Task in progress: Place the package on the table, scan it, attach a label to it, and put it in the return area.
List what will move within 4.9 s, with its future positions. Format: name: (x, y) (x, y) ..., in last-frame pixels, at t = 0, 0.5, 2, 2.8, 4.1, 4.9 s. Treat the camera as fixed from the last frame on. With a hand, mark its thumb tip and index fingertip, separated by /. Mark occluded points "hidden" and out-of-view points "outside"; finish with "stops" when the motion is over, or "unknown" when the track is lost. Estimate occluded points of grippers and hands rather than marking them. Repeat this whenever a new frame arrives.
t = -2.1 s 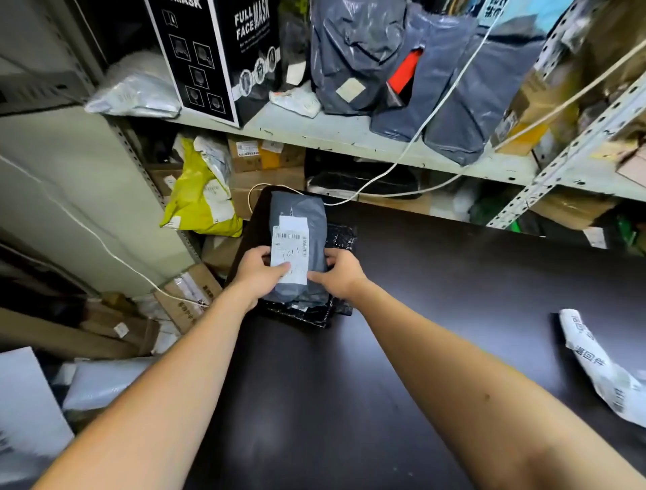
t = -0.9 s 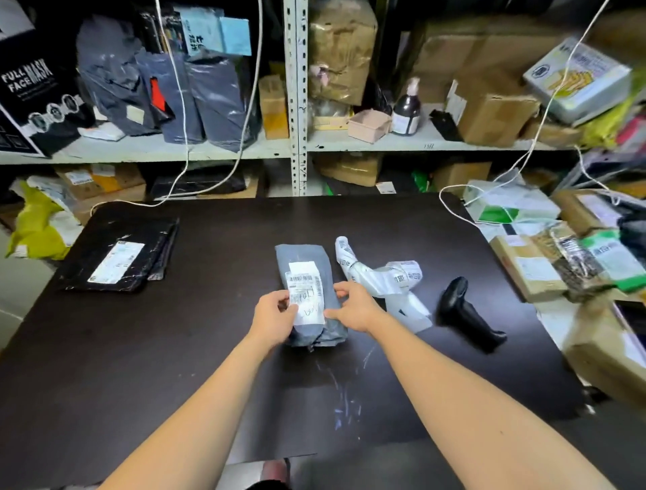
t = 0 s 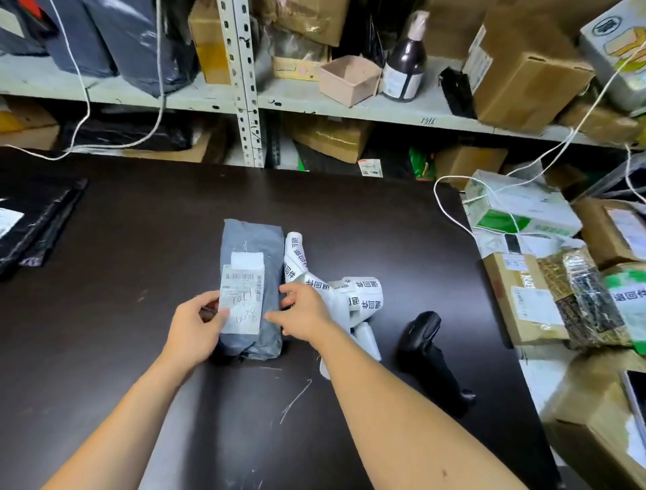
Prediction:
black handheld barcode scanner: (432, 362) (432, 362) (426, 330) (305, 298) (416, 326) (412, 335)
left hand: (224, 312)/(235, 298) (221, 320)/(231, 308) (226, 308)/(224, 309) (213, 301)/(216, 301) (226, 307)/(222, 295) (293, 293)/(293, 288)
right hand: (267, 318)/(279, 292) (276, 317)/(278, 296) (411, 337)/(435, 341) (302, 309)/(323, 307) (397, 338)/(419, 332) (317, 285)/(319, 276)

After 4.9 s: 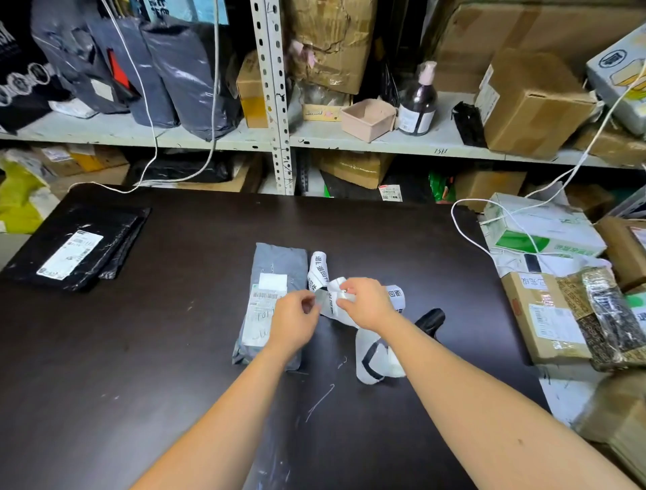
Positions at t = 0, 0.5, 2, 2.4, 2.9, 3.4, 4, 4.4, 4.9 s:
strip of white return labels: (355, 308) (358, 315) (357, 312) (370, 309) stops
white return label sticker: hidden hidden (280, 278) (291, 282) (279, 294) (271, 314) (264, 331) stops
left hand: (318, 305)/(318, 301) (323, 300)/(330, 298) (269, 278)/(274, 286) (281, 288)/(283, 290) (270, 294)/(264, 287) (259, 314)/(258, 300) (253, 330)/(253, 321) (252, 337)/(249, 316) (248, 341)/(250, 317)
right hand: (340, 298)/(341, 290) (328, 294)/(320, 303) (343, 288)/(341, 280) (293, 280)/(300, 268) (288, 289)/(293, 279) (278, 316)/(293, 302) (272, 329)/(277, 325) (275, 340)/(279, 328) (275, 335)/(291, 304)

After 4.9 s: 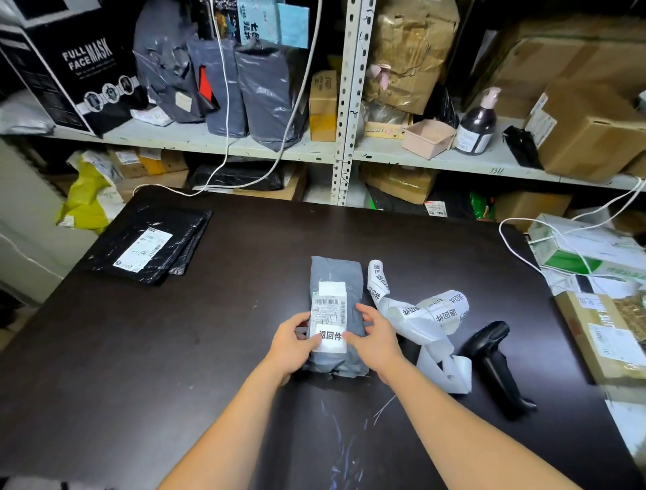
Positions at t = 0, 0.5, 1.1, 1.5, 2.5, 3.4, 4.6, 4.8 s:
gray plastic mailer package: (336, 315) (237, 383) outside outside outside outside hidden hidden
white return label sticker: (330, 334) (236, 432) outside outside outside hidden hidden hidden
left hand: (317, 341)/(318, 318) (220, 451)/(212, 417) outside outside outside outside outside outside
right hand: (343, 336)/(356, 308) (255, 423)/(253, 374) outside outside outside outside outside outside

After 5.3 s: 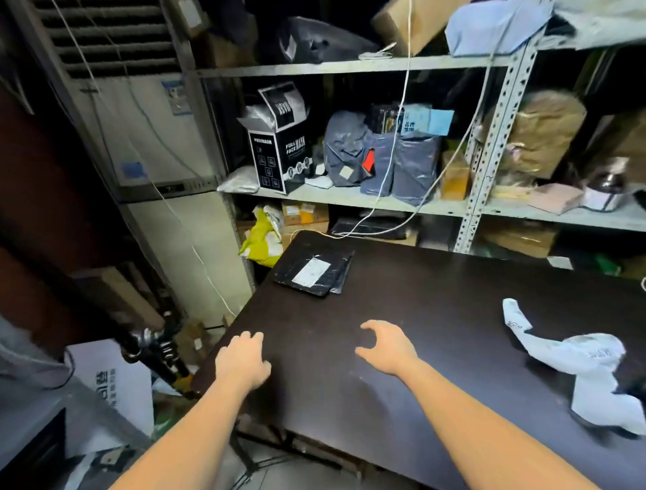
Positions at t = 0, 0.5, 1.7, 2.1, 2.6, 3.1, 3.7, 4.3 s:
black bubble mailer package: (312, 269) (311, 269) (446, 323) (502, 377) (507, 389) (513, 390) stops
black handheld barcode scanner: hidden hidden outside outside outside outside outside (610, 379)
left hand: (268, 358)/(261, 338) (283, 274)/(276, 269) (423, 331)/(413, 323) (475, 388)/(462, 378) (483, 397)/(463, 382) (499, 399)/(465, 372) (534, 409)/(488, 378) (540, 413)/(490, 380)
right hand: (356, 349)/(360, 326) (326, 277)/(337, 273) (473, 328)/(485, 326) (534, 383)/(546, 381) (566, 385)/(569, 394) outside outside (642, 396)/outside

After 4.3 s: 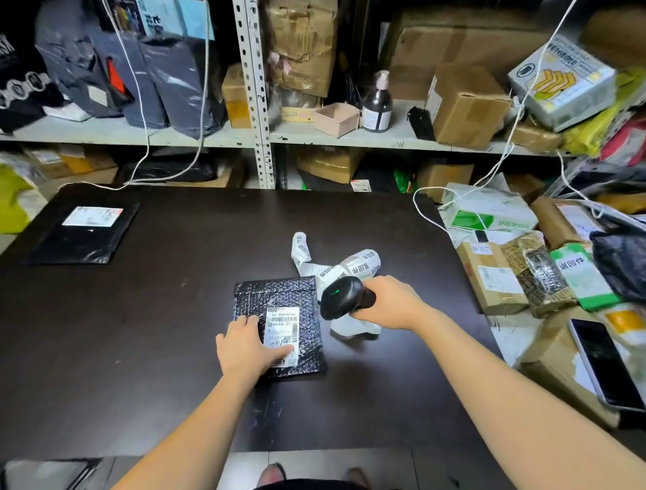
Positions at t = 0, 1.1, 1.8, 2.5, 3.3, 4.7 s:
black handheld barcode scanner: (350, 297) (354, 302) (340, 287) (395, 279) (399, 296) (409, 304)
strip of white return labels: (335, 275) (335, 275) (335, 275) (335, 275) (338, 288) (340, 282)
left hand: (293, 345)/(260, 324) (285, 354)/(259, 325) (298, 341)/(256, 327) (290, 342)/(255, 317) (340, 295)/(336, 276) (338, 327)/(336, 324)
right hand: (355, 312)/(366, 306) (364, 315)/(371, 310) (344, 302)/(356, 304) (391, 296)/(400, 291) (389, 298)/(394, 283) (322, 279)/(340, 292)

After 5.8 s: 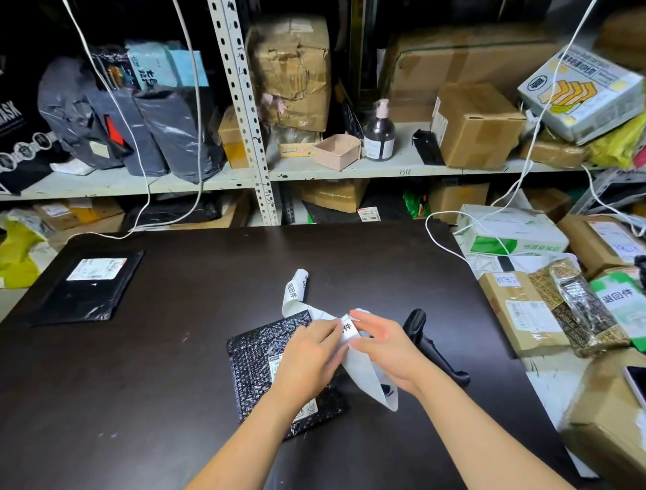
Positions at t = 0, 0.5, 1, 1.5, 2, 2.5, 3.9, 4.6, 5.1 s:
black bubble mailer package: (283, 376) (283, 376) (283, 376) (283, 376) (283, 376) (283, 376) outside outside outside
white return label sticker: (348, 327) (345, 329) (293, 320) (290, 339) (275, 335) (281, 339) outside outside outside
left hand: (344, 345)/(341, 330) (338, 339)/(342, 328) (290, 320)/(295, 329) (284, 356)/(262, 331) (266, 334)/(267, 327) (273, 337)/(275, 335) outside outside outside
right hand: (352, 342)/(349, 314) (345, 343)/(345, 314) (366, 333)/(367, 314) (288, 336)/(292, 319) (284, 333)/(284, 328) (290, 334)/(289, 331) outside outside outside

